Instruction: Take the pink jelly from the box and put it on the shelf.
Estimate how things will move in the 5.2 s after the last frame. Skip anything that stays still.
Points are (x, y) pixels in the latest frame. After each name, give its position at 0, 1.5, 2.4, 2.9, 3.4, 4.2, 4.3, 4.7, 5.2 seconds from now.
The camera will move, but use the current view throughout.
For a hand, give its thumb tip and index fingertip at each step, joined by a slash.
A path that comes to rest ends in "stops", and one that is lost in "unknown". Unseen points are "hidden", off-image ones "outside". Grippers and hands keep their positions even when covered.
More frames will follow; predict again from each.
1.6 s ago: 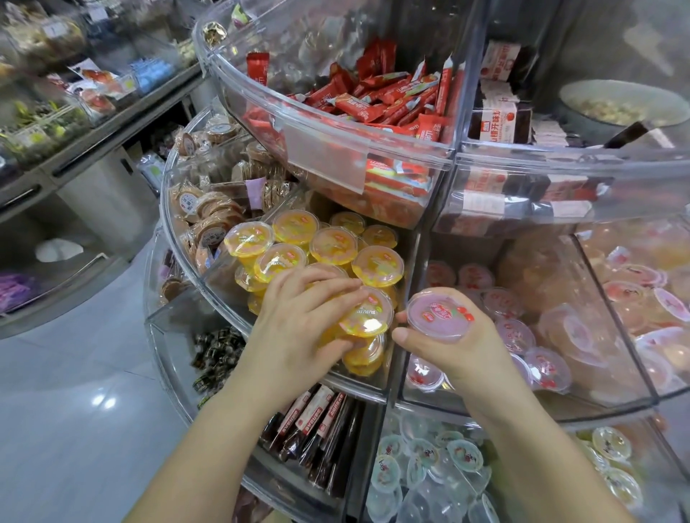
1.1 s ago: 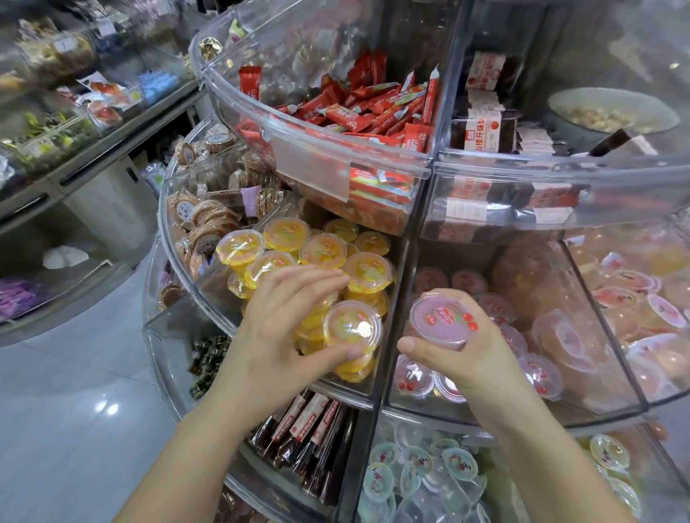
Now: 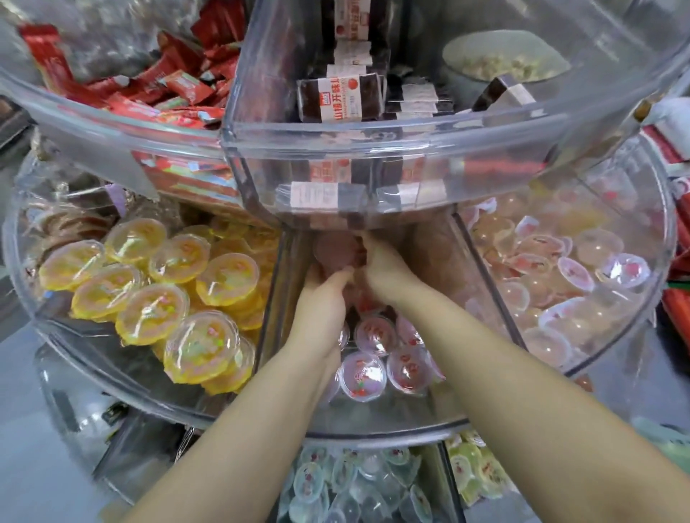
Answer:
open cardboard box: hidden outside (188, 521) outside outside outside stops
left hand: (350, 270)/(347, 261) outside outside outside outside outside outside outside outside
right hand: (339, 264)/(337, 246) outside (233, 478)/(236, 468) outside outside outside outside outside outside

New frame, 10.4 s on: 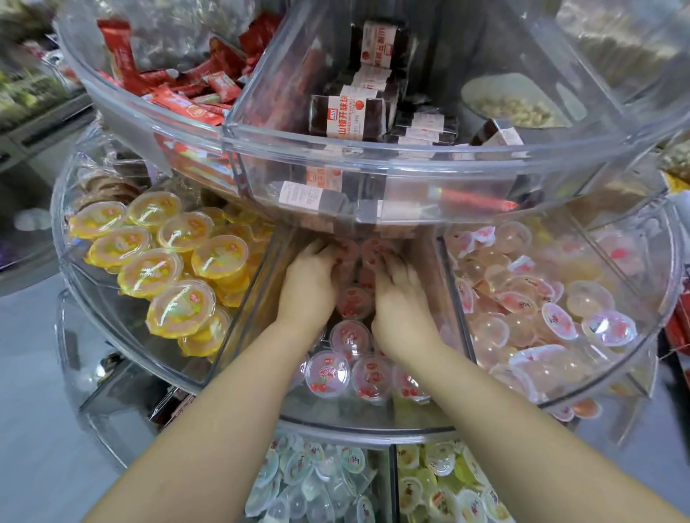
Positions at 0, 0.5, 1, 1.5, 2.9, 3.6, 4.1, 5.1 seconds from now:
pink jelly cup: hidden hidden hidden hidden hidden outside outside (325, 299)
pink jelly cup: hidden hidden hidden hidden outside outside outside (356, 286)
left hand: (335, 265)/(342, 252) (331, 267)/(334, 262) (316, 276)/(327, 257) (237, 434)/(241, 424) outside outside outside (337, 309)/(328, 268)
right hand: (390, 300)/(377, 245) (394, 320)/(386, 273) (394, 322)/(389, 265) (272, 455)/(245, 458) outside outside outside (360, 294)/(335, 254)

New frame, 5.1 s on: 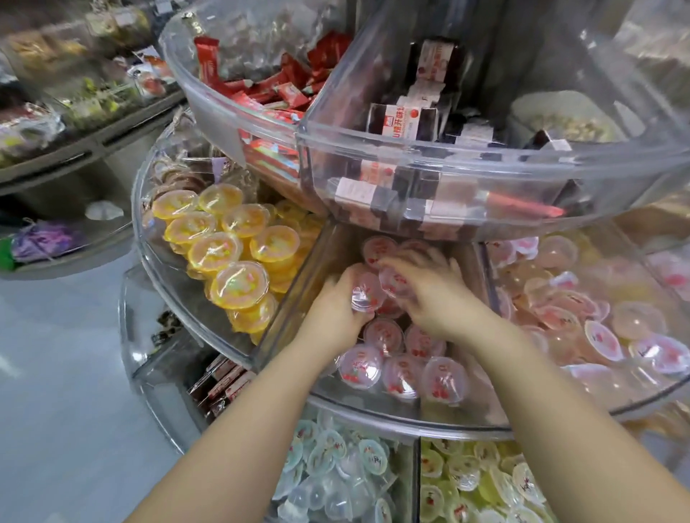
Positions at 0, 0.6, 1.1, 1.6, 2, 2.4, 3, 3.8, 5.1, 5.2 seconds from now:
pink jelly cup: (365, 291) (363, 280) (361, 274) stops
pink jelly cup: hidden hidden hidden hidden hidden hidden hidden outside (252, 391) (293, 374)
pink jelly cup: hidden hidden hidden hidden hidden hidden hidden outside (376, 370) (398, 370)
left hand: (374, 305)/(368, 266) (370, 291)/(355, 251) (357, 285)/(342, 240) (360, 300)/(349, 252) (366, 307)/(355, 248) (148, 455)/(136, 445) outside outside (306, 412)/(264, 323) (350, 398)/(308, 316)
right hand: (397, 293)/(376, 252) (401, 299)/(382, 268) (404, 293)/(403, 296) (402, 298)/(393, 277) (389, 309)/(395, 265) (193, 440)/(177, 443) outside outside (334, 420)/(353, 329) (342, 414)/(389, 341)

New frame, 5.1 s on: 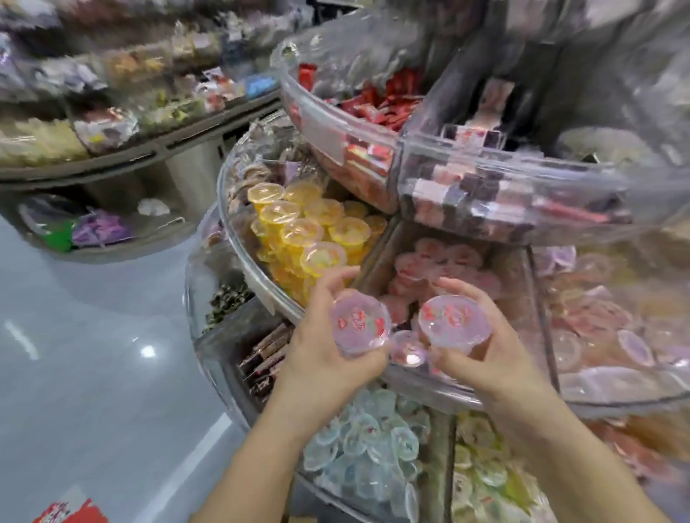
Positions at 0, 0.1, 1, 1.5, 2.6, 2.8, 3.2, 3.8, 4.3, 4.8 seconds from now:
pink jelly cup: (359, 324) (384, 319) (399, 300) (398, 297) (401, 294) stops
pink jelly cup: (453, 321) (467, 328) (435, 315) (443, 309) stops
left hand: (393, 350)/(370, 275) (428, 344)/(398, 277) (405, 316)/(398, 274) (391, 305)/(385, 272) (402, 311)/(385, 261) (392, 324)/(389, 295) outside outside outside outside
right hand: (417, 358)/(434, 290) (421, 357)/(458, 307) (423, 328)/(436, 306) (430, 321)/(441, 306) (439, 328)/(456, 294) (438, 323)/(453, 296) outside outside outside outside

